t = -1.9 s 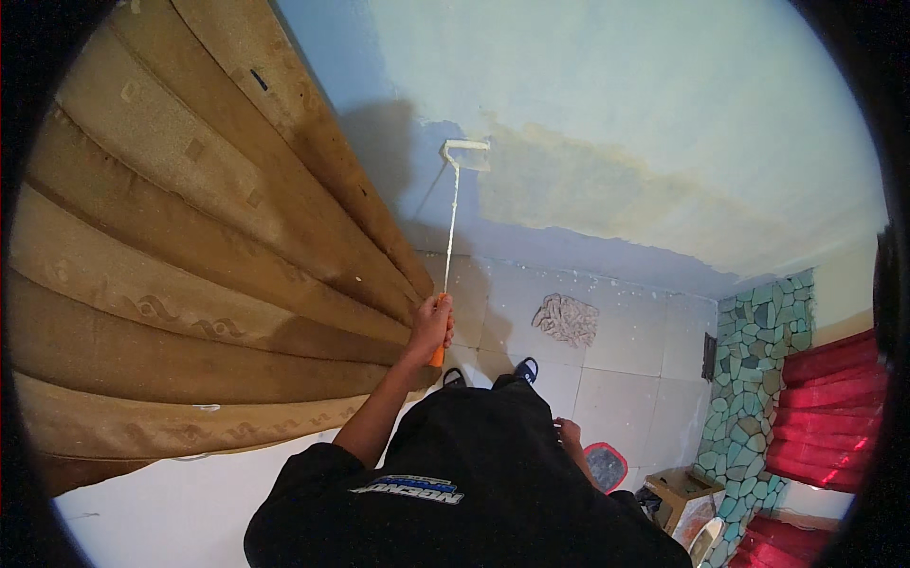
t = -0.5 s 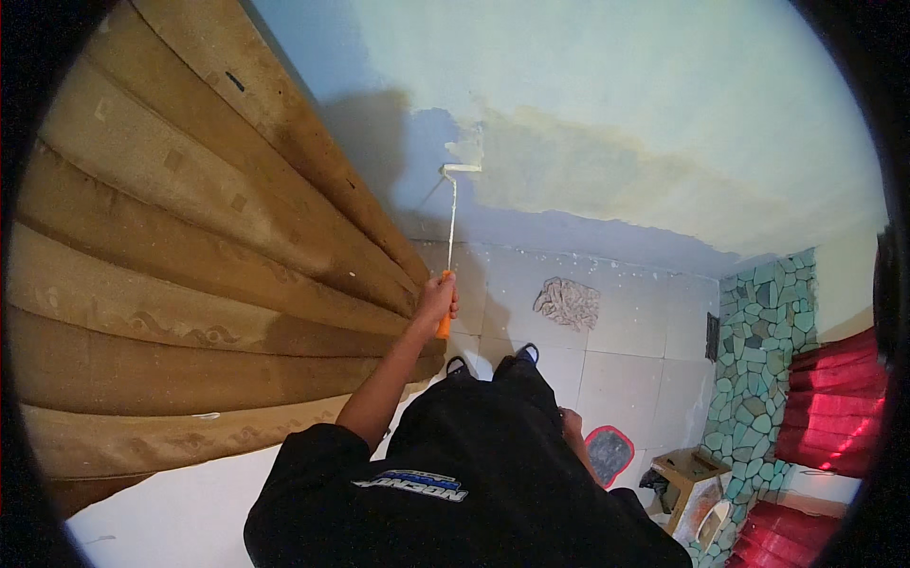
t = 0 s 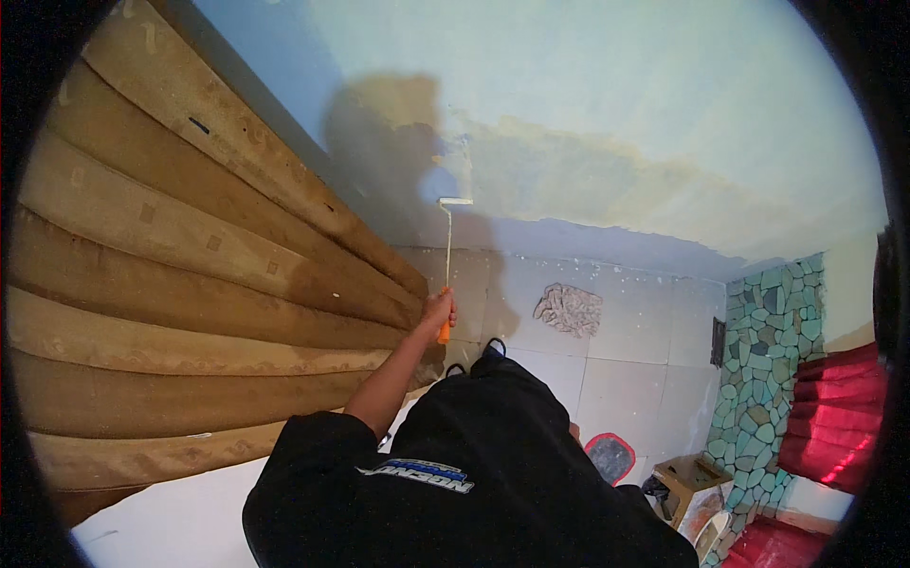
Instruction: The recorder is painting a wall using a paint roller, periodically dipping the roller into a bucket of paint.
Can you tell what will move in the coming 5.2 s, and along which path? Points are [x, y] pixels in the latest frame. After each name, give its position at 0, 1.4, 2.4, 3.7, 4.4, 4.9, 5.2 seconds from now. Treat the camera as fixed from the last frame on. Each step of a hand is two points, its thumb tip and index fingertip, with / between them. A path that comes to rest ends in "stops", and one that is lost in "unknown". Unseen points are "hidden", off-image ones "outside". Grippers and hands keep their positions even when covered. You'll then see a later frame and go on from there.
paint roller with orange handle: [448, 263] [436, 258] [425, 259] [410, 254] [426, 253] [421, 252] [388, 251]
left hand: [446, 290]/[447, 306] [434, 306]/[436, 321] [426, 310]/[417, 316] [412, 295]/[403, 303] [430, 283]/[422, 291] [422, 284]/[414, 293] [391, 293]/[381, 305]
right hand: [552, 420]/[554, 421] [568, 369]/[564, 369] [561, 388]/[560, 387] [537, 410]/[534, 413] [542, 417]/[537, 419] [535, 420]/[532, 421] [529, 410]/[526, 412]

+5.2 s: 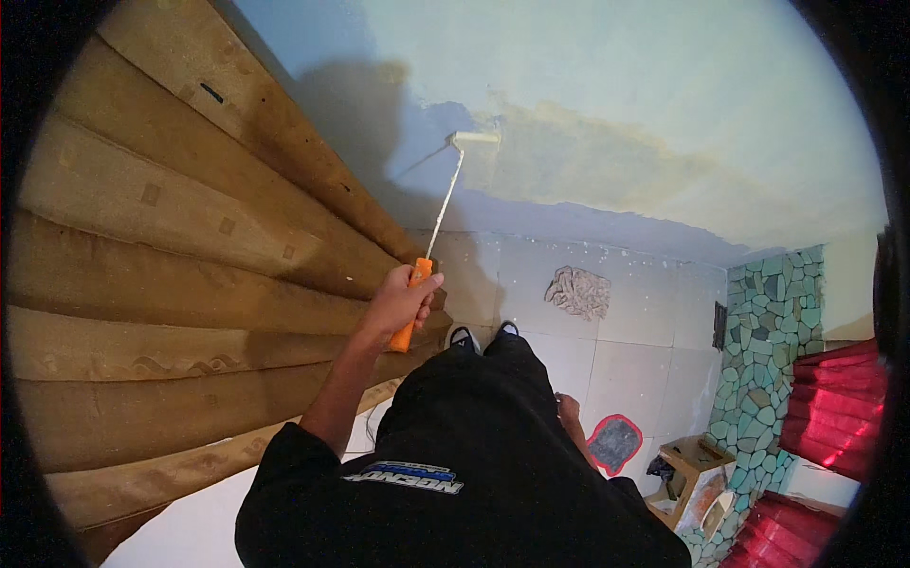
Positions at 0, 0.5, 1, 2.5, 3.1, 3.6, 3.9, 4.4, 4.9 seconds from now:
paint roller with orange handle: [435, 233] [447, 233] [454, 229] [502, 230] [508, 231] [499, 230] [492, 226] [485, 229] [499, 235]
left hand: [439, 279]/[427, 291] [451, 267]/[439, 279] [454, 268]/[442, 281] [507, 267]/[496, 283] [512, 264]/[503, 279] [502, 252]/[496, 266] [497, 238]/[492, 248] [488, 245]/[484, 249] [502, 260]/[499, 272]
right hand: [553, 395]/[549, 397] [554, 396]/[551, 397] [555, 399]/[551, 400] [599, 368]/[595, 369] [601, 373]/[598, 376] [601, 371]/[597, 373] [605, 379]/[601, 382] stops

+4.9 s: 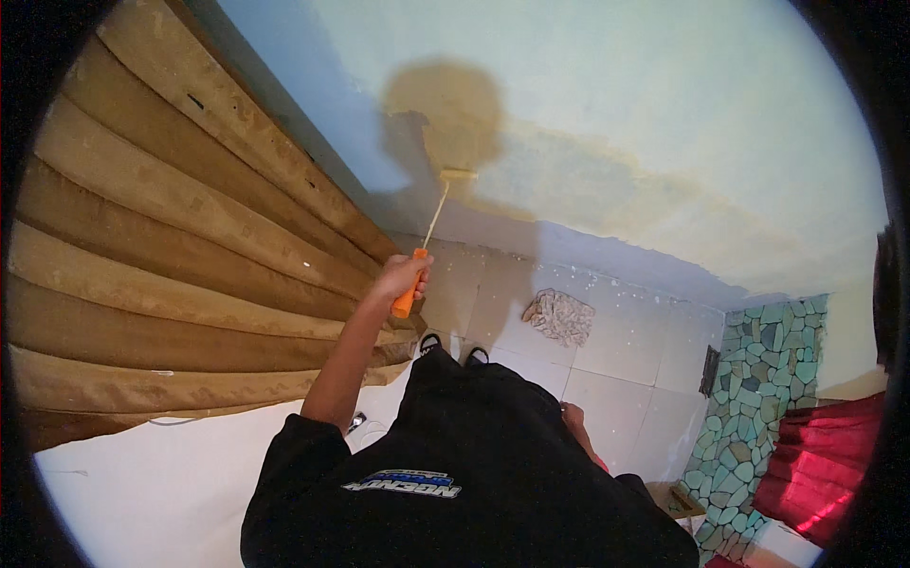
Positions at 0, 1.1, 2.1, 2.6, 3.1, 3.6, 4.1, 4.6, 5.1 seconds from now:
paint roller with orange handle: [428, 237] [443, 245] [445, 240] [437, 237] [425, 238] [404, 230] [411, 234] [373, 210] [411, 223]
left hand: [428, 261]/[425, 272] [446, 265]/[439, 273] [453, 257]/[447, 262] [440, 260]/[433, 265] [424, 257]/[417, 260] [398, 253]/[390, 256] [405, 251]/[400, 253] [363, 229]/[357, 234] [408, 232]/[401, 233]
right hand: [559, 404]/[555, 405] [557, 407]/[555, 408] [563, 415]/[559, 416] [541, 424]/[540, 422] [554, 402]/[549, 403] [526, 434]/[528, 431] [522, 431]/[518, 431] [505, 424]/[508, 425] [508, 431]/[510, 429]

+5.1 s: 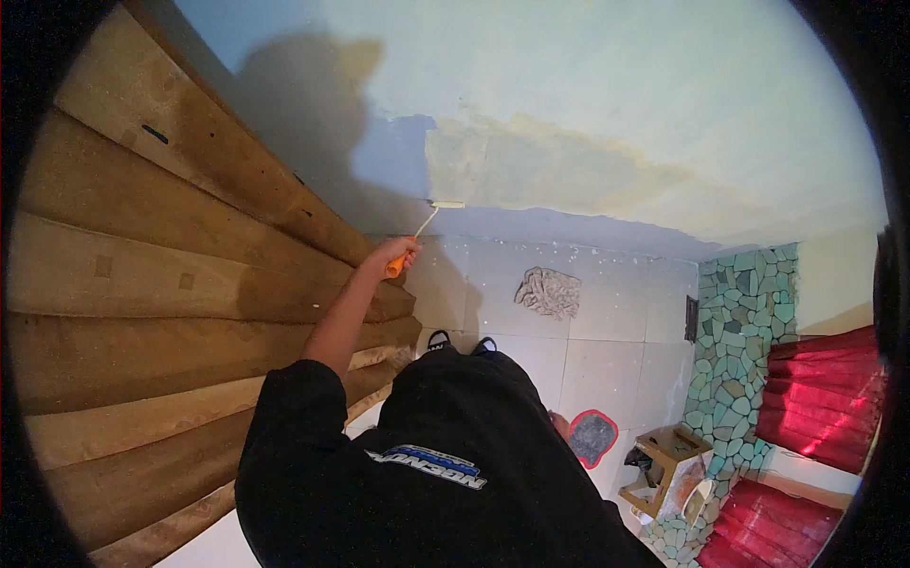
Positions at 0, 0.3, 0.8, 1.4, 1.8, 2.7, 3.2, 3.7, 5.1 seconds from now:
paint roller with orange handle: [417, 236] [413, 237] [384, 232] [398, 229] [442, 224] [471, 226] [483, 229] stops
left hand: [415, 246]/[408, 248] [416, 247]/[409, 250] [376, 241]/[368, 254] [399, 233]/[393, 248] [442, 230]/[434, 236] [468, 238]/[459, 252] [487, 236]/[483, 245] [489, 234]/[485, 245] [493, 231]/[489, 236]
right hand: [537, 416]/[537, 414] [528, 419]/[531, 417] [533, 393]/[526, 396] [529, 405]/[527, 405] [534, 418]/[534, 414] [558, 372]/[553, 373] [576, 390]/[571, 392] [576, 386]/[572, 388] [585, 390]/[580, 391]

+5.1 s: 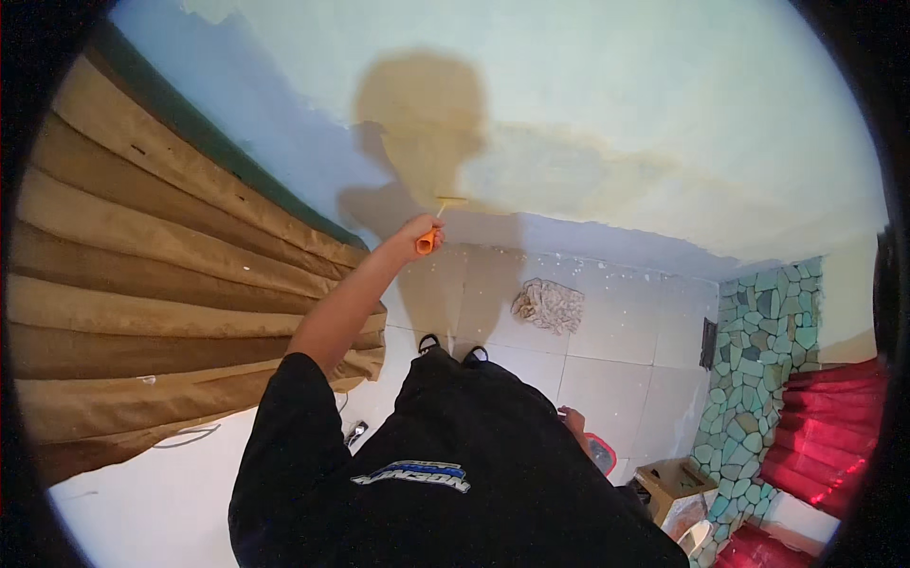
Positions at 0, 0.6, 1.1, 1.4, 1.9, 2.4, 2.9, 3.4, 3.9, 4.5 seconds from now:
paint roller with orange handle: [437, 220] [436, 219] [442, 219] [460, 225] [437, 227] [422, 221] [432, 227] [425, 222] [437, 223] [417, 204]
left hand: [442, 224]/[436, 228] [438, 226]/[433, 231] [447, 224]/[442, 229] [466, 231]/[461, 233] [442, 231]/[439, 235] [421, 226]/[416, 232] [434, 231]/[428, 234] [425, 229]/[421, 230] [438, 230]/[431, 232] [413, 205]/[408, 216]
right hand: [559, 408]/[556, 408] [551, 417]/[548, 418] [559, 397]/[555, 399] [557, 429]/[552, 430] [554, 426]/[551, 427] [558, 413]/[554, 414] [559, 433]/[556, 434] [556, 416]/[552, 418] [557, 430]/[553, 432] [544, 410]/[541, 411]

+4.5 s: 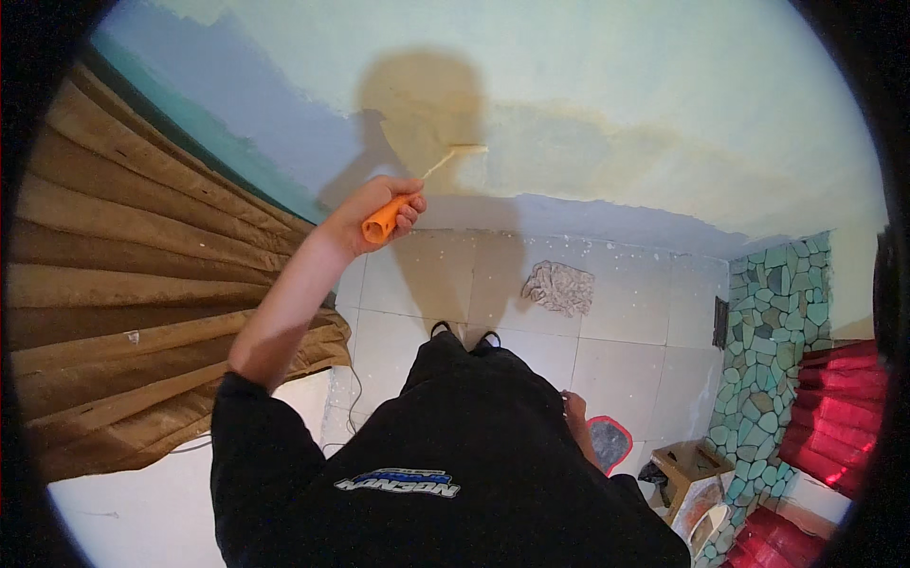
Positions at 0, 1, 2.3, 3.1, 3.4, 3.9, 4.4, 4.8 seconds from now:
paint roller with orange handle: [419, 183] [458, 204] [361, 186] [412, 205] [391, 217] [397, 220] [354, 215] [380, 219]
left hand: [416, 184]/[411, 196] [459, 209]/[456, 210] [343, 196]/[357, 212] [410, 222]/[412, 235] [395, 247]/[393, 261] [406, 243]/[403, 255] [357, 250]/[358, 263] [386, 249]/[384, 260]
right hand: [559, 392]/[557, 393] [575, 410]/[570, 411] [569, 387]/[565, 389] [569, 388]/[565, 390] [562, 397]/[559, 398] [567, 383]/[563, 384] [559, 388]/[556, 391] [554, 379]/[549, 381]

